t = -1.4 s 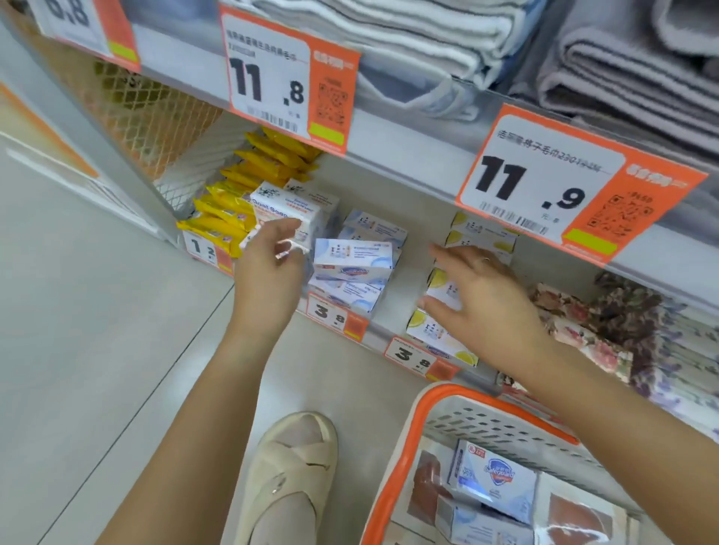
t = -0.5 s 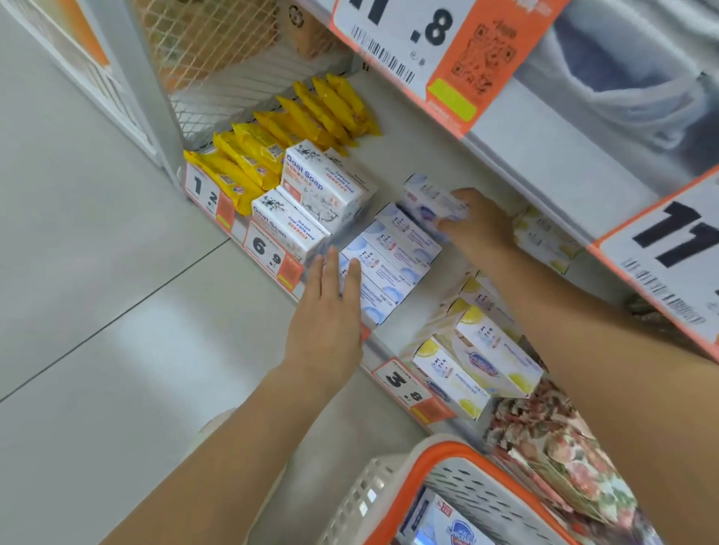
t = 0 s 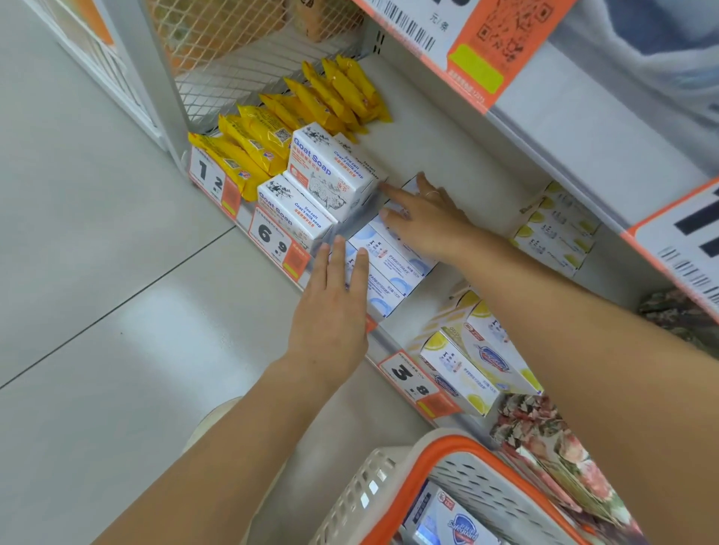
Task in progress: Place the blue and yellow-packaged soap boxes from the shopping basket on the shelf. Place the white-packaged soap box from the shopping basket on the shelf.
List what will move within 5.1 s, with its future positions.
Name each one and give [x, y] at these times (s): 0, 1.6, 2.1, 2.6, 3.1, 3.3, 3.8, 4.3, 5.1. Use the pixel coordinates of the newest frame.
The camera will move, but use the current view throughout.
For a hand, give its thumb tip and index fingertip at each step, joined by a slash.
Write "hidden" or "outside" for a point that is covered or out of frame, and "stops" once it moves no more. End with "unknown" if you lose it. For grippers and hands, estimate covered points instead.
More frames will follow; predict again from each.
blue and white soap box: [407, 196] [449, 222] stops
left hand: [374, 307]/[359, 234] outside outside outside outside outside outside outside outside
right hand: [383, 203]/[380, 176] outside outside outside outside outside outside outside outside

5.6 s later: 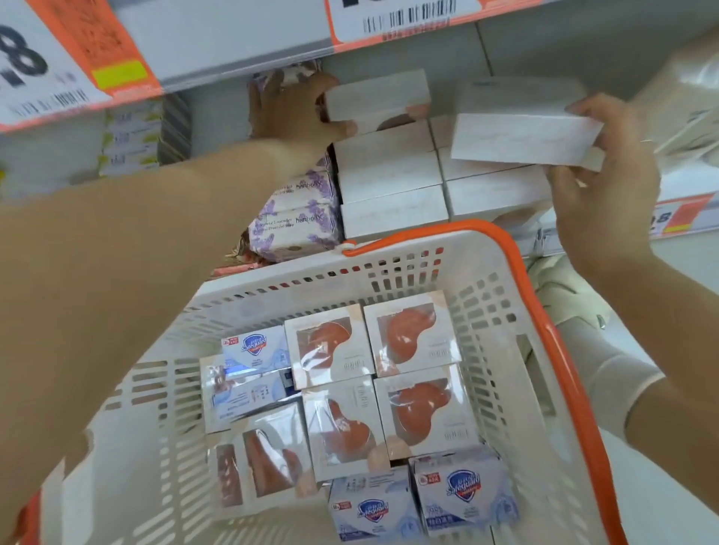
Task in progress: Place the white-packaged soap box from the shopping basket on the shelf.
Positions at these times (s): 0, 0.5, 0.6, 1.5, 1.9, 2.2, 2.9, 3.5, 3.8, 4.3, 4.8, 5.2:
white soap box with pink window: [522, 124] [522, 117] [522, 107] [461, 97] [473, 94] stops
white soap box with pink window: [273, 455] [273, 455] [273, 455] [273, 455] [273, 455] [272, 454] [271, 453] [267, 458] [280, 450] [287, 449] [263, 418] [212, 356]
white soap box with pink window: [425, 410] [425, 410] [425, 410] [425, 410] [425, 410] [425, 410] [422, 411] [419, 414] [407, 414] [383, 412] [381, 393] [403, 345]
left hand: [356, 120]/[337, 85] [402, 182]/[381, 110] [413, 197]/[384, 117] [409, 194]/[381, 120] [365, 223]/[359, 179] [323, 421]/[338, 384] [277, 461]/[279, 463] [270, 464]/[274, 448] [265, 462]/[273, 444] [273, 444]/[280, 441] [246, 430]/[256, 426] [146, 386]/[138, 310]
right hand: [556, 165]/[573, 111] [563, 147]/[570, 92] [566, 136]/[570, 81] [510, 103]/[505, 67] [512, 175]/[494, 144] [421, 405]/[409, 383] [426, 423]/[424, 428] [397, 406]/[424, 415] [393, 392]/[408, 407] [371, 381]/[393, 380] [370, 369]/[382, 364] [432, 302]/[408, 298]

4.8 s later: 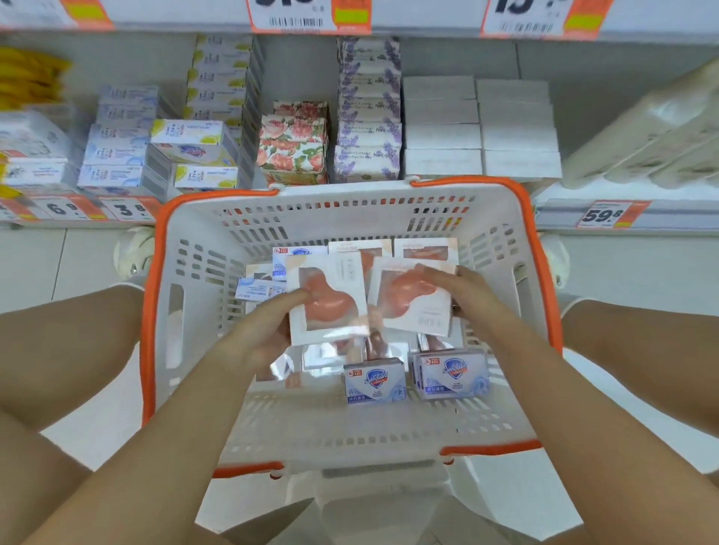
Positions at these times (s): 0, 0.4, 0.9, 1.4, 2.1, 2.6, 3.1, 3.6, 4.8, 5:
white soap box with pink window: [327, 297] [328, 228] [301, 223] [324, 207] [424, 258] [431, 162] [435, 155] [422, 133] hidden hidden
white soap box with pink window: [411, 296] [464, 235] [462, 235] [415, 265] [441, 340] [616, 160] [574, 182] [539, 169] [537, 136] [554, 133]
left hand: [321, 297]/[330, 295] [317, 220]/[285, 184] [303, 240]/[316, 230] [346, 255]/[362, 237] [400, 255]/[416, 264] [430, 182]/[412, 163] [426, 167]/[416, 156] [415, 146]/[396, 124] [423, 138]/[451, 104] [439, 173]/[439, 134]
right hand: [416, 268]/[418, 272] [509, 189]/[473, 205] [454, 264]/[455, 254] [408, 296]/[412, 267] [474, 320]/[459, 288] [646, 159]/[664, 122] [594, 187]/[597, 152] [557, 176]/[559, 140] [554, 146]/[578, 103] [569, 150]/[603, 108]

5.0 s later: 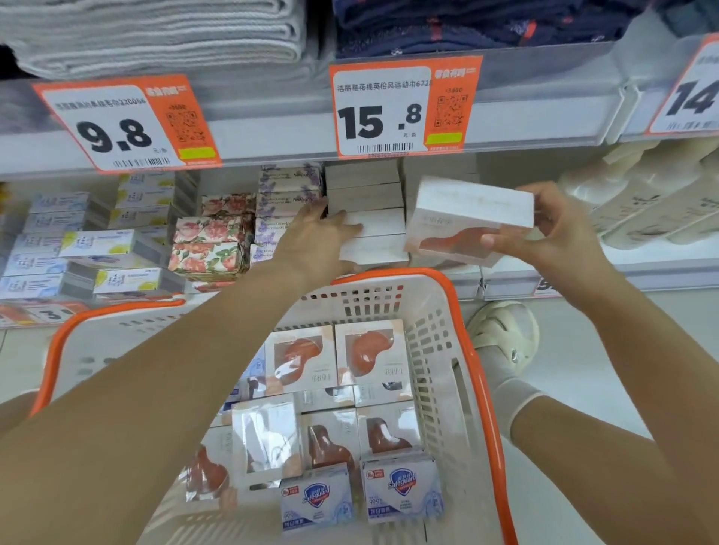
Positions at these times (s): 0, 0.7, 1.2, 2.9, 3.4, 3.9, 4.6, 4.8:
white soap box with pink window: [362, 174] [362, 174] [371, 195] [362, 170] stops
white soap box with pink window: hidden hidden [362, 169] [377, 142] [378, 143] [379, 144] [364, 149] [360, 150]
white soap box with pink window: [469, 221] [443, 229] [433, 238] [444, 152] stops
row of white soap boxes: [366, 224] [362, 235] [359, 239] [371, 220] stops
row of white soap boxes: [443, 215] [443, 215] [443, 215] [461, 218] [449, 220] [450, 215] [442, 215] [442, 215]
left hand: [361, 263]/[361, 221] [369, 265]/[361, 210] [356, 235]/[351, 179] [363, 165]/[365, 149] unknown
right hand: [482, 242]/[506, 201] [463, 247]/[472, 209] [454, 258]/[459, 218] [398, 218]/[409, 188] [389, 221]/[403, 190] [395, 227]/[406, 191] [455, 206]/[479, 180] [469, 184]/[500, 171]

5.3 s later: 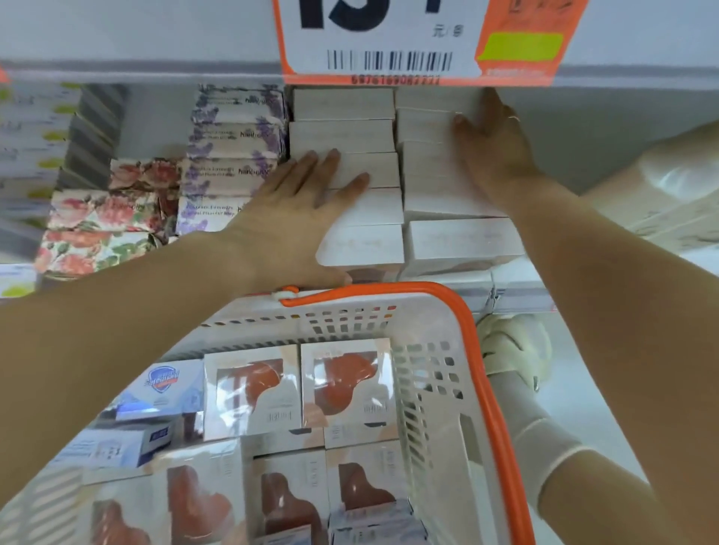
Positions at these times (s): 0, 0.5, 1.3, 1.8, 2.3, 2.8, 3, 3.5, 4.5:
white soap box with pink window: [342, 136] [342, 136] [342, 136] [342, 136] [344, 96] [338, 78] [338, 74] [338, 65] hidden
white soap box with pink window: [438, 127] [438, 129] [443, 125] [443, 125] [441, 96] [438, 83] [438, 80] [438, 69] hidden
row of white soap boxes: [353, 208] [353, 208] [353, 208] [350, 199] [347, 162] [343, 146] [343, 135] [342, 116] [340, 104]
row of white soap boxes: [456, 197] [452, 201] [453, 200] [453, 192] [448, 159] [446, 148] [447, 137] [443, 123] [440, 105]
left hand: [357, 278]/[368, 165] [355, 277]/[368, 167] [367, 273]/[367, 164] [359, 266]/[365, 156] [353, 221]/[363, 118] [324, 215]/[356, 153] [317, 181]/[366, 135] [321, 157]/[365, 102] [349, 136]/[365, 163]
right hand: [461, 111]/[486, 78] [463, 133]/[499, 104] [515, 170]/[509, 213] [452, 225]/[479, 223] [445, 189]/[460, 185] [435, 215]/[452, 155] [448, 188]/[452, 144] [442, 180]/[460, 123] [460, 130]/[444, 157]

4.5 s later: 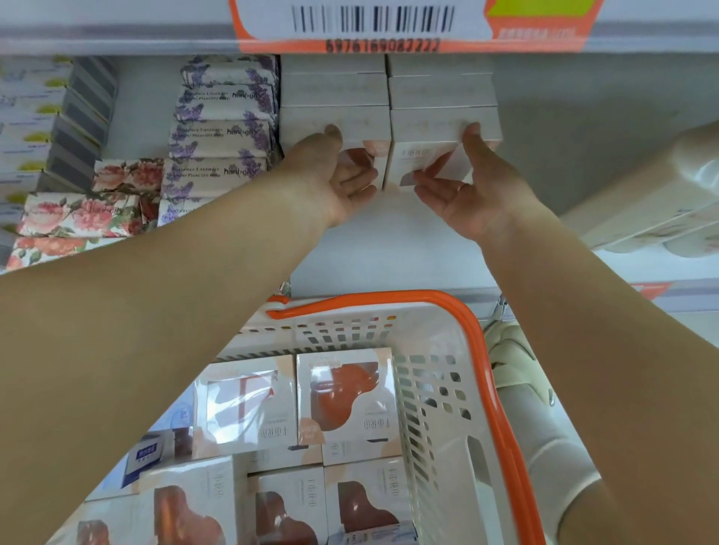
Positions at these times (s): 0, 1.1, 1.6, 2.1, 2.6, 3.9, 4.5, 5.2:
white soap box with pink window: [189, 508] [189, 508] [189, 508] [180, 530] [213, 510] hidden hidden outside
white soap box with pink window: [245, 405] [245, 405] [245, 405] [245, 405] [244, 398] hidden hidden outside
row of white soap boxes: [335, 96] [328, 121] stops
row of white soap boxes: [444, 96] [433, 119] stops
left hand: [345, 131]/[363, 160] [308, 189]/[320, 160] outside/[185, 544] [164, 536]/[162, 535] [174, 514]/[169, 470] unknown
right hand: [466, 123]/[448, 153] [468, 198]/[460, 185] outside/[318, 526] [264, 461]/[289, 451] [257, 414]/[262, 427] unknown

